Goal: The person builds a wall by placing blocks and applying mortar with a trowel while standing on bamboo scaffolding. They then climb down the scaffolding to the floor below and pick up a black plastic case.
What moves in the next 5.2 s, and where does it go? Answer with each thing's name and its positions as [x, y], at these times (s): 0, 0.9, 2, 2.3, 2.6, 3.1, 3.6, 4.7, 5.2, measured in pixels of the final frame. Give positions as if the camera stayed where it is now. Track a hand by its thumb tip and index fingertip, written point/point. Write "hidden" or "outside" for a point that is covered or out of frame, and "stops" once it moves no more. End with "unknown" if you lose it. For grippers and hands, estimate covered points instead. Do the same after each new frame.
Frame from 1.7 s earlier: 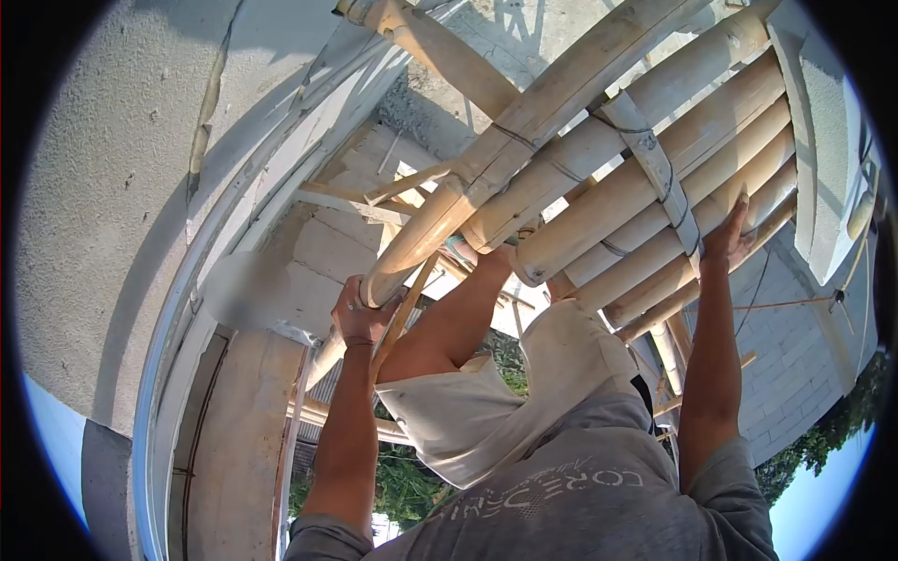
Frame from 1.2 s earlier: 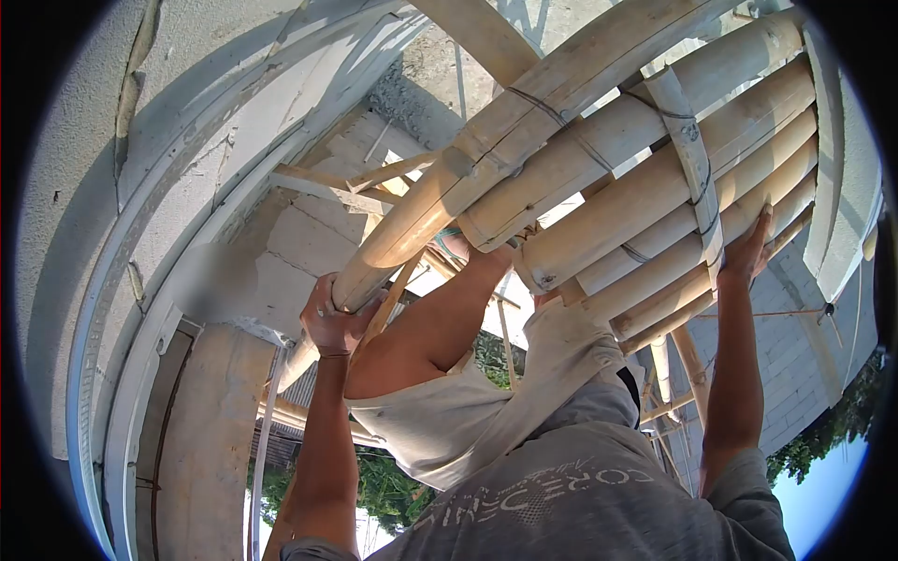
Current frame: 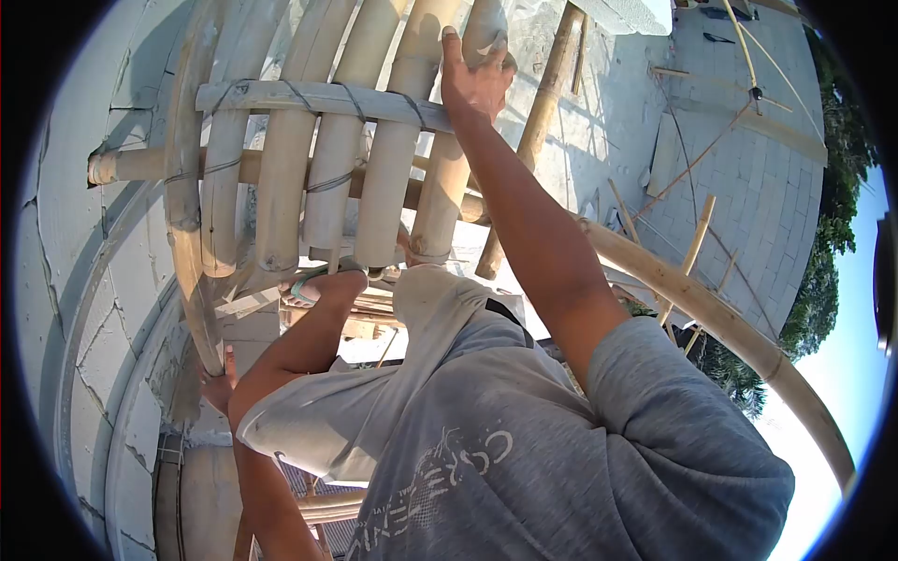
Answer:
left hand: [228, 344]/[200, 352] [225, 343]/[201, 347] [230, 351]/[215, 353] [230, 350]/[212, 353] [224, 347]/[203, 353] [224, 346]/[200, 365] [216, 346]/[187, 373] [211, 345]/[182, 367] [235, 343]/[202, 371]
right hand: [451, 36]/[512, 46] [689, 206]/[645, 212] [792, 393]/[769, 406] [777, 398]/[763, 407] [757, 405]/[764, 402] [692, 333]/[691, 327] [558, 249]/[550, 233] [659, 283]/[659, 249] [591, 240]/[587, 245]

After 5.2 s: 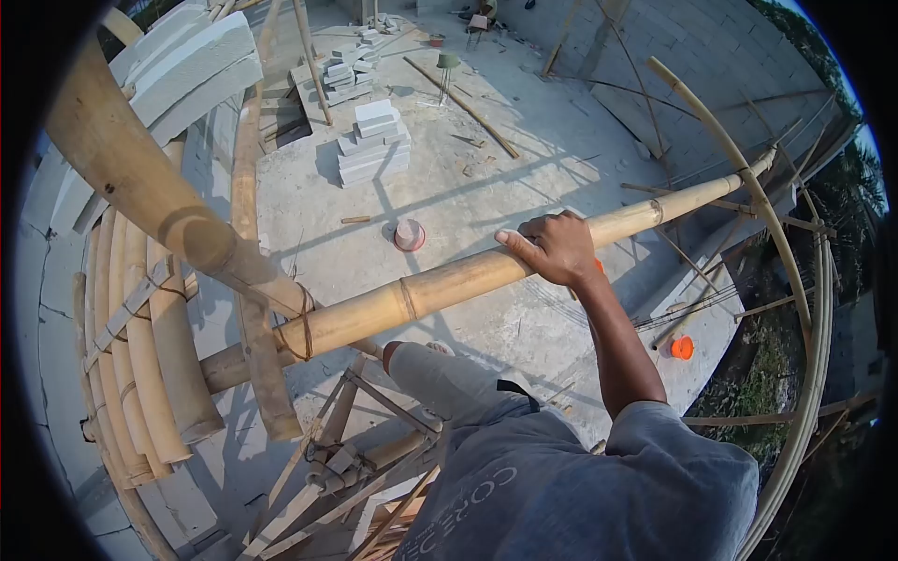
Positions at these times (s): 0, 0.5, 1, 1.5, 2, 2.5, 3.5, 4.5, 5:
left hand: [180, 555]/outside outside/[161, 543] [255, 453]/[283, 441] [257, 474]/[266, 453] [464, 401]/[455, 402] [558, 369]/[560, 370] [534, 91]/[540, 90] [577, 43]/[582, 45] [558, 82]/[550, 84]
right hand: [500, 233]/[534, 247] [500, 260]/[525, 237] [501, 286]/[520, 239] [504, 268]/[512, 237] [508, 288]/[505, 256] [564, 293]/[557, 290] [590, 240]/[589, 245] [594, 153]/[591, 158] [587, 95]/[582, 106]

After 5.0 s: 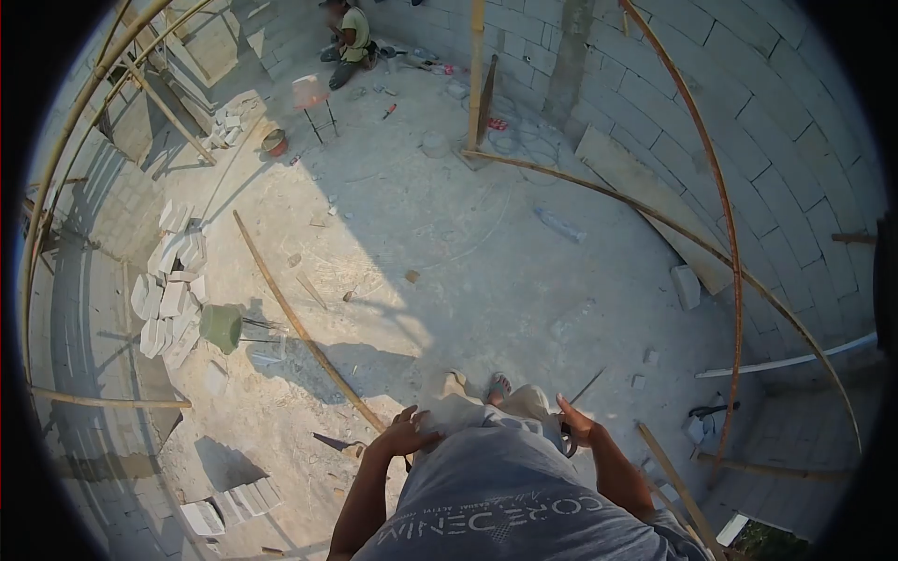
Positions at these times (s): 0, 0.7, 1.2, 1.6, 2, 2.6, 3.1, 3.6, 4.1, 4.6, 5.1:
black plastic case: hidden hidden hidden hidden hidden hidden hidden hidden outside outside [327, 1]
left hand: [440, 433]/[426, 406] [342, 250]/[361, 271] [342, 183]/[349, 199] [348, 123]/[354, 129] [362, 102]/[360, 114] [335, 95]/[339, 107] [346, 83]/[348, 90] [325, 86]/[326, 95] [328, 13]/[321, 15] outside outside
right hand: [564, 393]/[548, 409] [501, 281]/[499, 302] [449, 140]/[454, 162] [428, 88]/[436, 95] [414, 92]/[426, 102] [403, 58]/[406, 64] [409, 55]/[410, 57] [394, 34]/[391, 34] outside outside outside/[329, 7]

